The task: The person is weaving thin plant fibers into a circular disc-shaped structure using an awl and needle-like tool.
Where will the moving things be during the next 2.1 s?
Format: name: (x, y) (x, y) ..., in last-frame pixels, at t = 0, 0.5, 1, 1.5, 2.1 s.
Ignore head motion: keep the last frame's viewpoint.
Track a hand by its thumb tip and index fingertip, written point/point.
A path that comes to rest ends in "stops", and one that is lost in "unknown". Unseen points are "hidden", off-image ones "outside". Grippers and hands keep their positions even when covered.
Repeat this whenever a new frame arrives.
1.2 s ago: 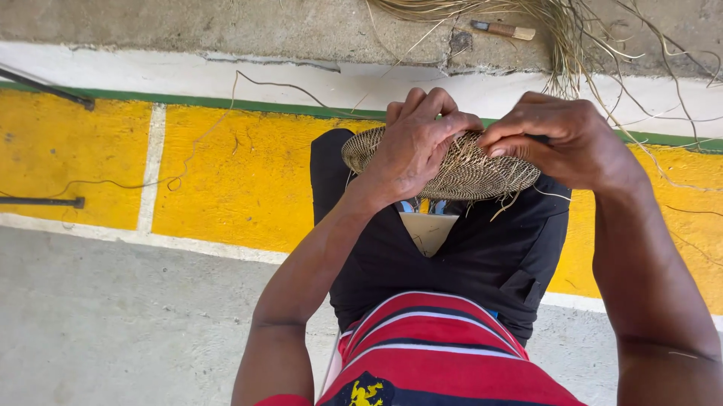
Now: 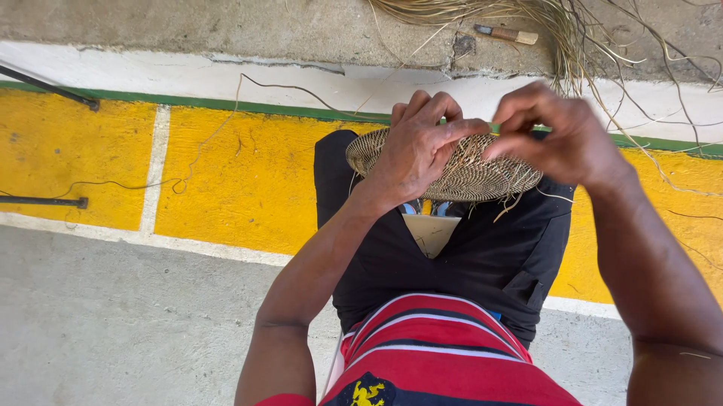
woven fiber disc: (445, 165) (444, 168) (451, 171) (441, 197) (433, 201)
left hand: (458, 142)/(488, 128) (457, 149)/(477, 135) (459, 151)/(463, 142) (422, 207)/(414, 194) (435, 230)/(429, 214)
right hand: (484, 148)/(490, 123) (501, 91)/(495, 90) (467, 120)/(494, 126) (480, 223)/(486, 197) (468, 238)/(479, 217)

